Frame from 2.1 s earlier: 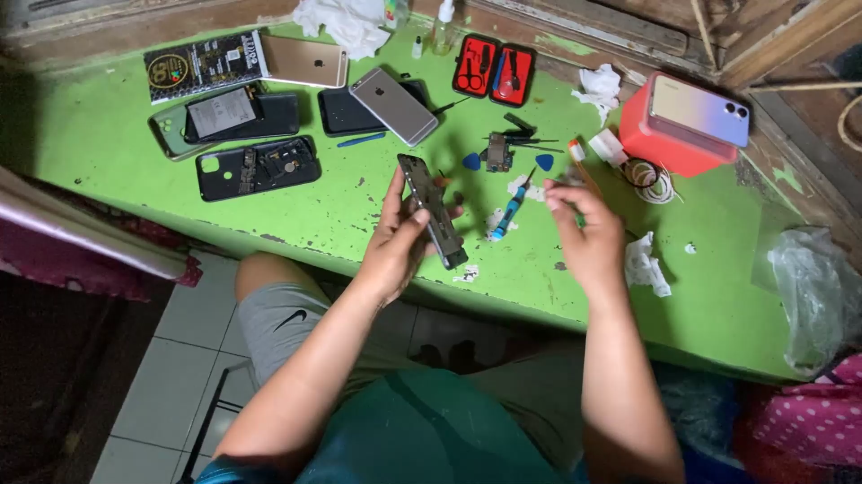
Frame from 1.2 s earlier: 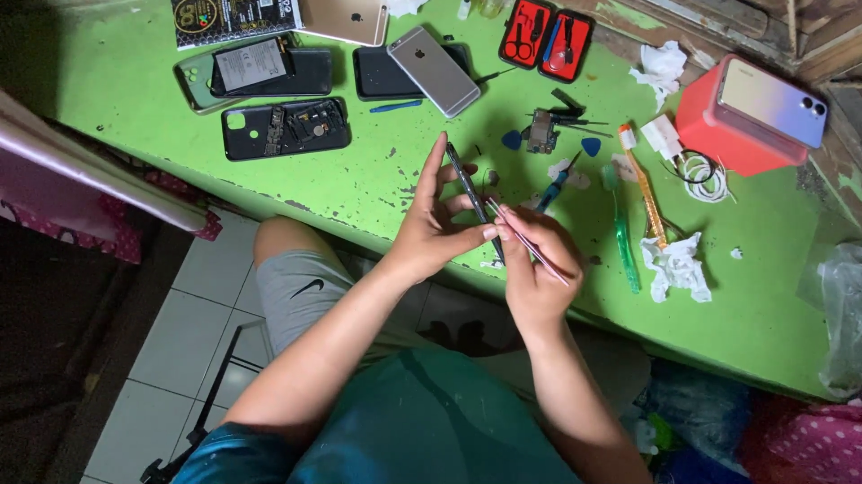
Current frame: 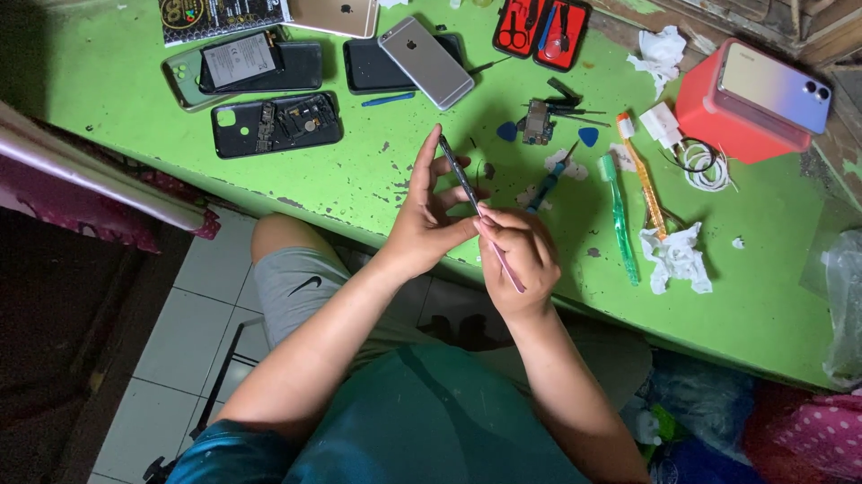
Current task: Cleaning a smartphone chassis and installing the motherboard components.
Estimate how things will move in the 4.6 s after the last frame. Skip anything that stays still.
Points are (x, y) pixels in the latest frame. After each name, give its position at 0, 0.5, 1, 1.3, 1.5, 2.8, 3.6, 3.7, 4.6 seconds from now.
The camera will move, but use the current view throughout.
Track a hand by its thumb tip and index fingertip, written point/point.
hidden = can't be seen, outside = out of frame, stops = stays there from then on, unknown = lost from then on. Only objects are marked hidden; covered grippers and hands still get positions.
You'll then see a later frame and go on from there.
pink tweezers: (501, 254) (499, 254) (502, 248) (497, 244) (497, 243) (498, 241) (490, 239) (490, 239) (502, 238)
right hand: (479, 218)/(478, 224) (479, 216)/(478, 224) (477, 211)/(478, 214) (474, 205)/(473, 209) (474, 203)/(473, 210) (474, 199)/(472, 207) (469, 196)/(468, 206) (468, 196)/(468, 206) (478, 201)/(480, 207)

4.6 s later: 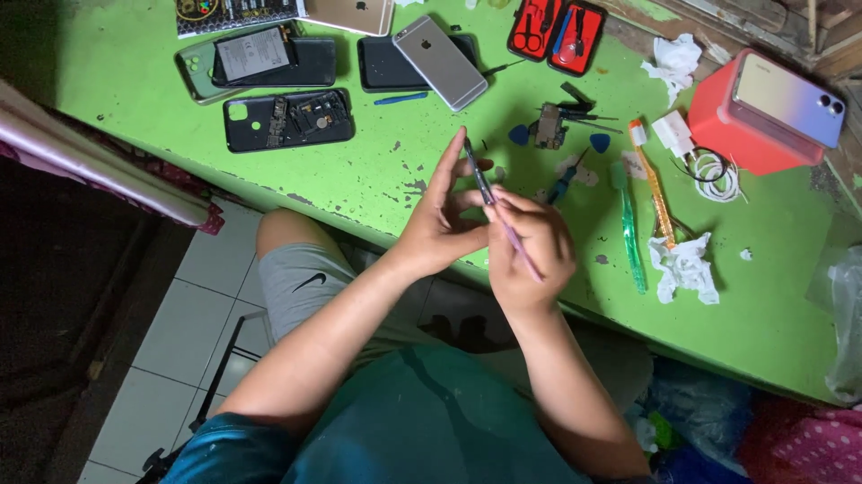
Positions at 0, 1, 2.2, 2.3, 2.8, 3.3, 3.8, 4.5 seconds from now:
smartphone chassis: (483, 187) (476, 218) (476, 219) (476, 219) (475, 219) (479, 213) stops
pink tweezers: (516, 242) (521, 217) (530, 215) (529, 215) (526, 214) (598, 225) (676, 215) (671, 210)
orange toothbrush: (653, 184) (653, 184) (653, 184) (653, 184) (653, 184) (653, 184) (653, 184) (691, 148)
left hand: (499, 232)/(462, 132) (462, 232)/(489, 179) (464, 233)/(490, 178) (464, 231)/(491, 178) (463, 231)/(491, 175) (473, 228)/(496, 167) (476, 211)/(481, 158) (470, 226)/(479, 160)
right hand: (493, 204)/(495, 211) (483, 193)/(491, 195) (490, 193)/(495, 196) (490, 193)/(495, 196) (487, 190)/(493, 193) (549, 194)/(558, 197) (635, 233)/(654, 208) (702, 192)/(706, 183)

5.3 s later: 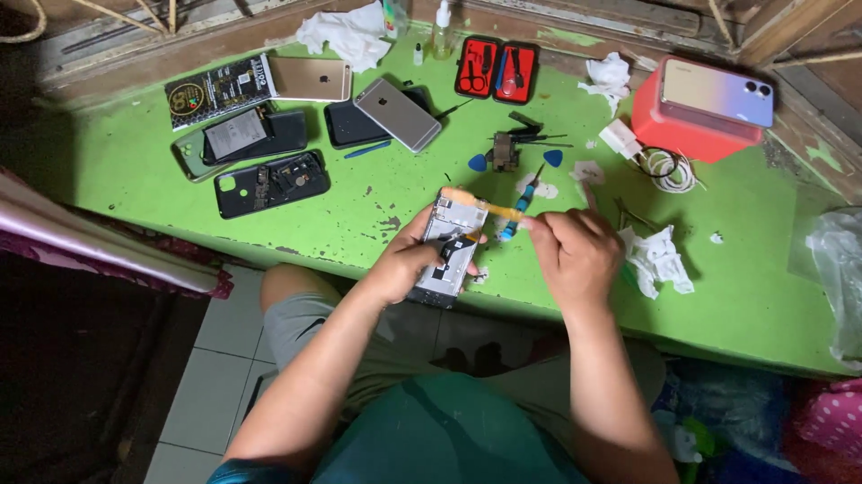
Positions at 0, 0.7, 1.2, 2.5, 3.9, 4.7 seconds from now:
smartphone chassis: (446, 249) (443, 239) (442, 242) (441, 245) (460, 231) (424, 221)
orange toothbrush: (498, 210) (489, 214) (483, 222) (525, 207) (626, 200) (626, 200)
left hand: (441, 263)/(460, 199) (438, 267)/(454, 200) (437, 266)/(457, 202) (433, 268)/(450, 197) (442, 241)/(391, 185) (382, 194)/(429, 175)
right hand: (529, 215)/(539, 231) (517, 221)/(525, 225) (516, 224)/(522, 230) (552, 222)/(550, 234) (472, 264)/(487, 203) (493, 176)/(529, 147)

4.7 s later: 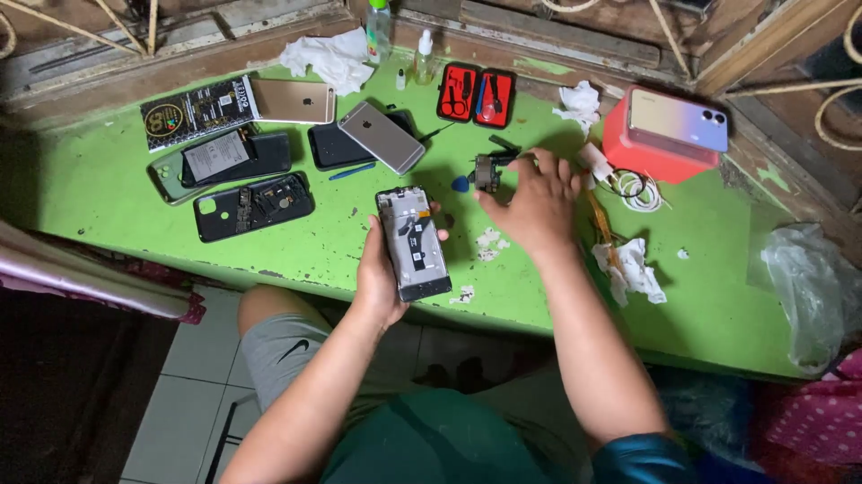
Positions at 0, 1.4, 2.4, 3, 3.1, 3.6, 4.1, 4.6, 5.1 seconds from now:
smartphone chassis: (414, 243) (421, 246) (424, 221) (438, 234) (439, 231) (441, 226) stops
phone motherboard: (485, 173) (490, 163) (470, 178) (484, 183) (485, 178) (482, 174) (478, 177) (474, 181) (451, 192)
left hand: (372, 217)/(417, 198) (400, 220)/(409, 203) (421, 209)/(422, 183) (434, 227)/(425, 192) (436, 226)/(430, 192) (441, 230)/(437, 195) (440, 230)/(436, 196) (447, 232)/(442, 194) (451, 234)/(445, 194)
right hand: (478, 199)/(512, 171) (496, 172)/(498, 166) (479, 194)/(472, 153) (488, 199)/(477, 146) (489, 195)/(476, 150) (482, 191)/(487, 176) (480, 188)/(475, 159) (486, 182)/(479, 170) (473, 193)/(477, 182)

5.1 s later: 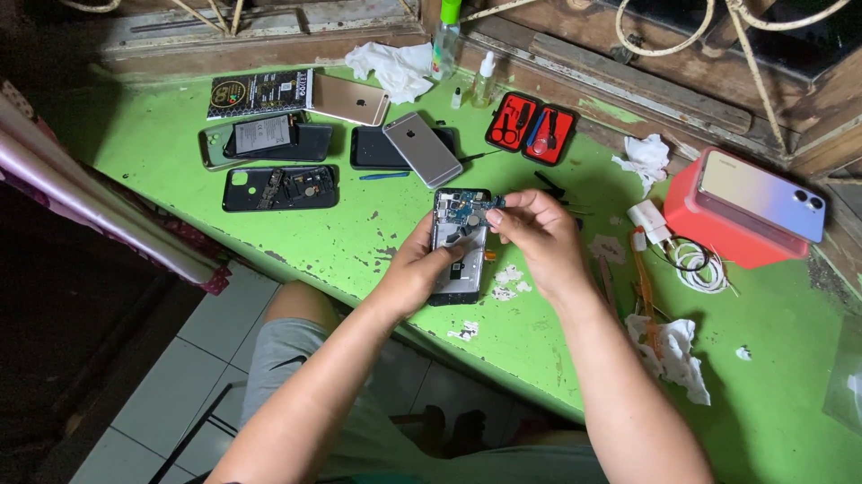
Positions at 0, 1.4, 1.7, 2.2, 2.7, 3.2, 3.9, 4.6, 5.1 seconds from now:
left hand: (462, 255)/(466, 213) (463, 255)/(471, 221) (465, 252)/(471, 222) (476, 250)/(485, 223) (458, 228)/(479, 211) (461, 226)/(483, 208) (461, 228)/(484, 214) (459, 225)/(484, 215) (455, 220)/(474, 215)

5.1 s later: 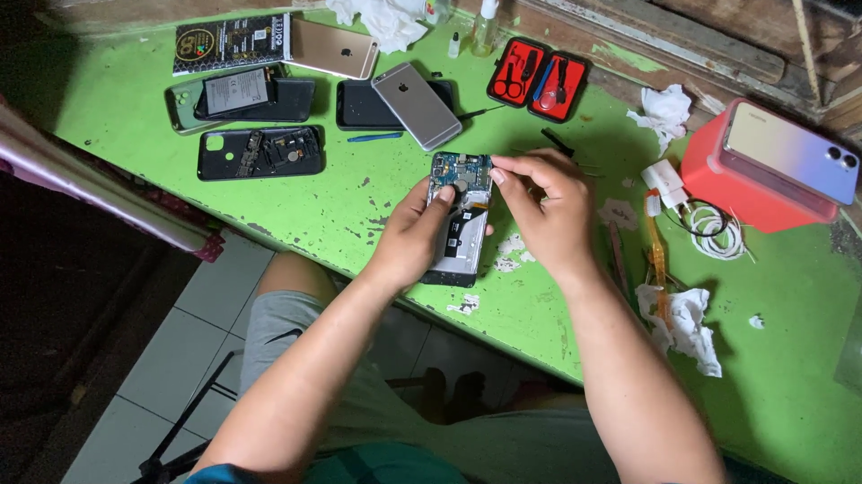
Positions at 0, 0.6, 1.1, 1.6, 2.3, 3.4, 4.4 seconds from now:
phone motherboard: (461, 173) (452, 165) (453, 168) (462, 174) (464, 174) (474, 167) (476, 195)
left hand: (454, 190)/(475, 183) (435, 186)/(453, 180) (440, 188)/(456, 187) (446, 188)/(463, 187) (447, 187)/(466, 186) (457, 198)/(467, 188) (433, 199)/(464, 178)
right hand: (496, 169)/(494, 159) (494, 192)/(485, 177) (487, 203)/(483, 184) (509, 187)/(497, 194) (516, 190)/(508, 195) (518, 182)/(522, 182) (519, 208)/(528, 220)

